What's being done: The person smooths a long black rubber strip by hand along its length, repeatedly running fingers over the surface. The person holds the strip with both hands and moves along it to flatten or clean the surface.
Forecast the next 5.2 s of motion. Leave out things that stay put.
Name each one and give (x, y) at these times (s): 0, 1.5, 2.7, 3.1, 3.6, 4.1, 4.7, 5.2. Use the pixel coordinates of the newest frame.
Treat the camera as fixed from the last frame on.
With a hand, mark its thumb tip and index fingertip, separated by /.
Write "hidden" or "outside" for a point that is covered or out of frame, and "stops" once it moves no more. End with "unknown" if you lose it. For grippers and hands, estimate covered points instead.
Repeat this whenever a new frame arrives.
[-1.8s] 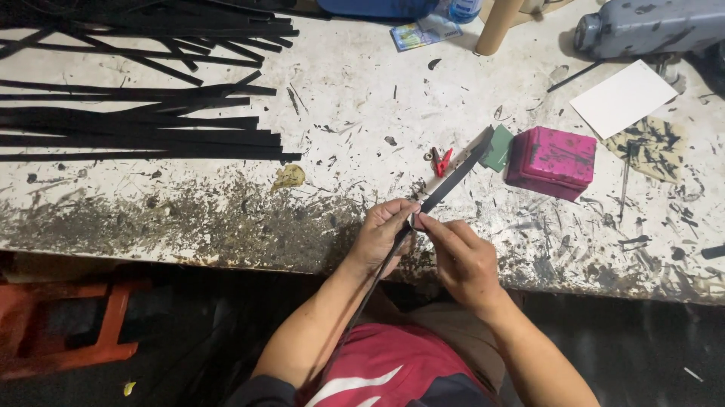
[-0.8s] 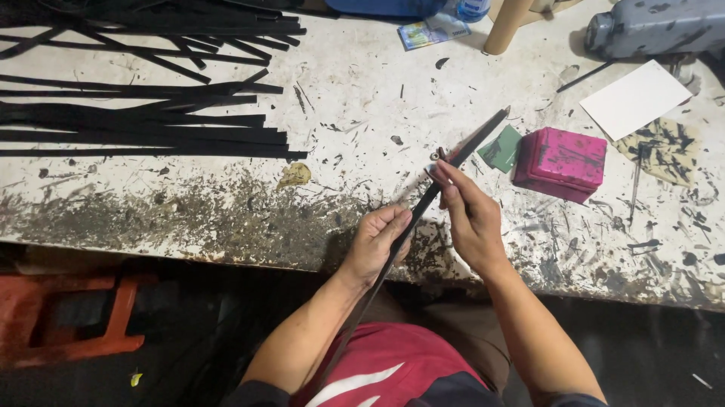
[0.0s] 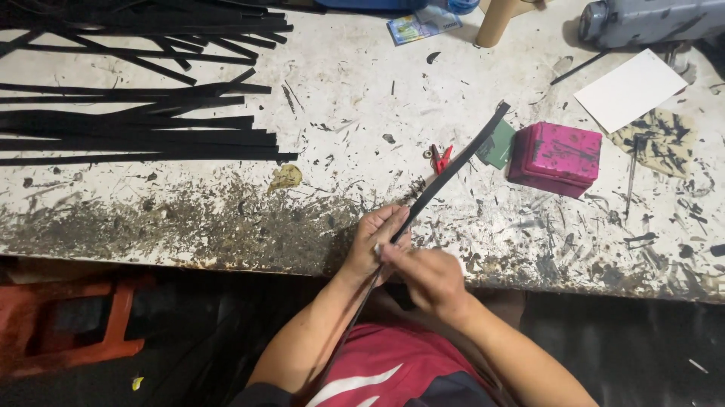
reddish-brown stick tool: (385, 256) (395, 291) (411, 232) (394, 257) (416, 231) (454, 167) (388, 253) (383, 263)
left hand: (406, 208)/(412, 226) (410, 205)/(411, 223) (415, 197)/(414, 216) (414, 198)/(414, 217) (417, 195)/(416, 211) (408, 209)/(412, 229) (403, 208)/(408, 225) (404, 206)/(409, 226)
right hand: (402, 269)/(399, 246) (416, 276)/(395, 258) (424, 249)/(408, 232) (400, 271)/(392, 249) (420, 245)/(415, 220) (435, 166)/(434, 163) (416, 252)/(399, 234) (410, 266)/(393, 248)

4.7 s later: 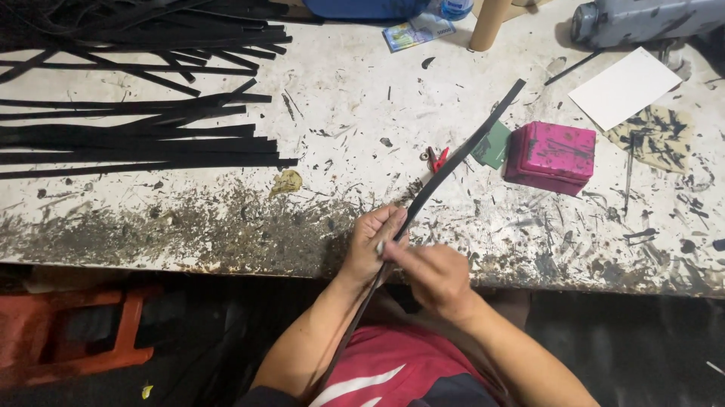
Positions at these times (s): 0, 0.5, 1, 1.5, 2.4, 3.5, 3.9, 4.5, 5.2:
reddish-brown stick tool: (387, 253) (382, 263) (392, 251) (406, 239) (388, 284) (383, 278) (420, 213) (420, 190) (378, 268)
left hand: (401, 208)/(407, 225) (402, 206)/(408, 226) (403, 207)/(412, 223) (400, 204)/(406, 220) (401, 204)/(405, 221) (399, 203)/(403, 218) (404, 200)/(409, 213) (387, 215)/(392, 234) (388, 212)/(396, 226)
right hand: (415, 251)/(397, 234) (410, 266)/(392, 248) (417, 258)/(395, 243) (425, 257)/(400, 238) (404, 281)/(388, 258) (404, 271)/(387, 256) (403, 211)/(402, 197) (423, 200)/(412, 176) (401, 262)/(382, 249)

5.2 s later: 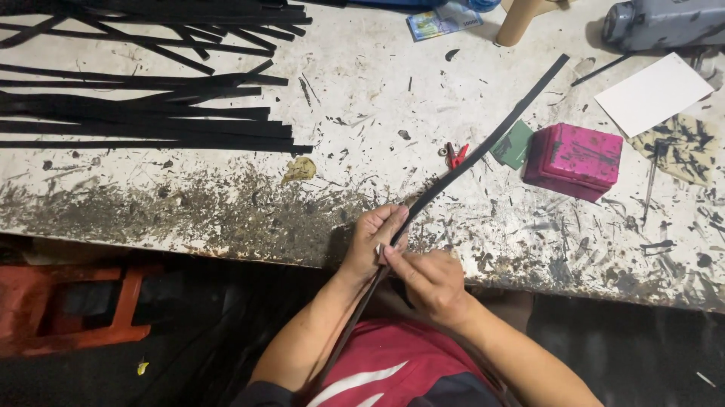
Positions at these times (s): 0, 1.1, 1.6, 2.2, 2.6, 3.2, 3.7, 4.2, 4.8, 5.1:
reddish-brown stick tool: (390, 266) (382, 273) (439, 195) (419, 208) (389, 253) (395, 250) (390, 277) (432, 224) (425, 207) (409, 223)
right hand: (413, 261)/(396, 247) (397, 282)/(392, 258) (421, 191)/(418, 179) (427, 236)/(413, 214) (413, 253)/(398, 236) (421, 252)/(404, 236) (415, 271)/(393, 250) (421, 231)/(418, 204) (414, 210)/(407, 193) (415, 244)/(403, 227)

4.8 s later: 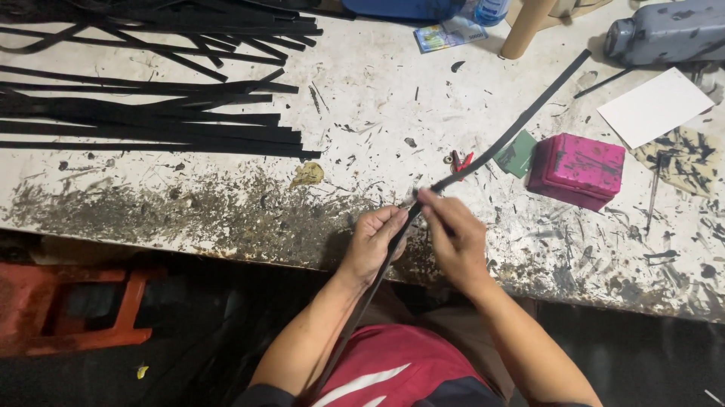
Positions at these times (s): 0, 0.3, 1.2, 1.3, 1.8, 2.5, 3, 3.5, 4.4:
long black rubber strip: (412, 213) (414, 212) (412, 209) (412, 211) (411, 207) (413, 207) (388, 201) (365, 177) (398, 80)
reddish-brown stick tool: (433, 211) (416, 228) (393, 276) (402, 250) (393, 280) (437, 213) (463, 197) (473, 212) hidden
left hand: (404, 213)/(412, 224) (403, 207)/(410, 220) (405, 207)/(407, 224) (405, 207)/(406, 225) (403, 204)/(406, 221) (402, 207)/(407, 222) (380, 201)/(383, 218) (359, 181)/(359, 201) (392, 87)/(379, 113)
right hand: (421, 215)/(415, 198) (421, 249)/(410, 232) (414, 272)/(394, 254) (423, 255)/(406, 239) (415, 267)/(395, 250) (446, 223)/(434, 203) (462, 210)/(464, 189) (465, 214)/(476, 193) outside

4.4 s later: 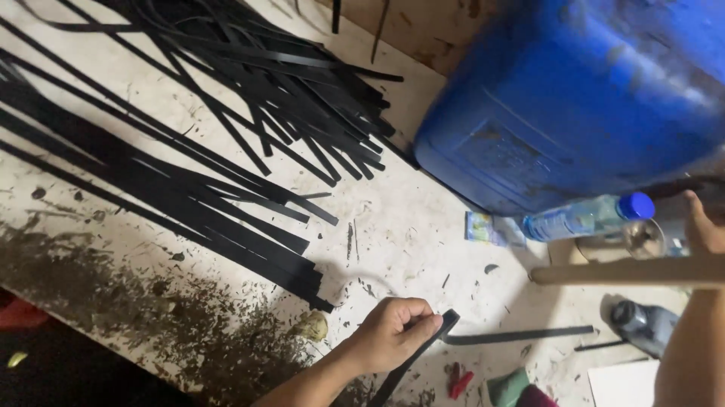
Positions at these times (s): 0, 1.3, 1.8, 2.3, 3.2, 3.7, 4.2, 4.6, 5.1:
long black rubber strip: (449, 319) (451, 279) (464, 337) outside outside (444, 406) outside outside outside
black smartphone: hidden hidden hidden (661, 402) (641, 377) (650, 350) (647, 375) outside outside
left hand: (440, 321)/(418, 342) (445, 285)/(430, 305) (457, 343)/(432, 362) outside outside outside outside outside outside

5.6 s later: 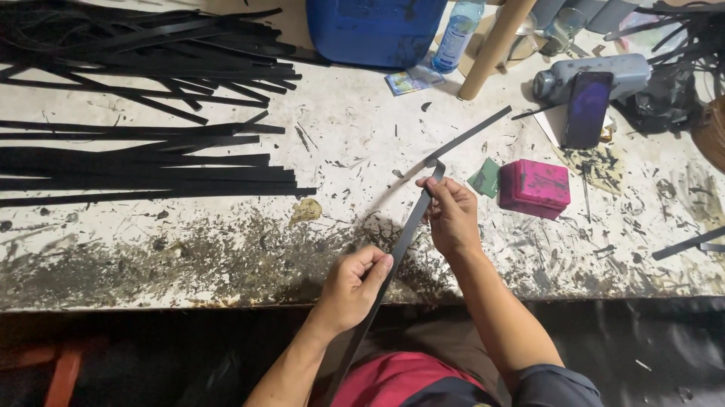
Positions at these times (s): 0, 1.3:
left hand: (391, 263)/(387, 279) (405, 254)/(398, 272)
right hand: (429, 182)/(428, 195) (426, 177)/(414, 188)

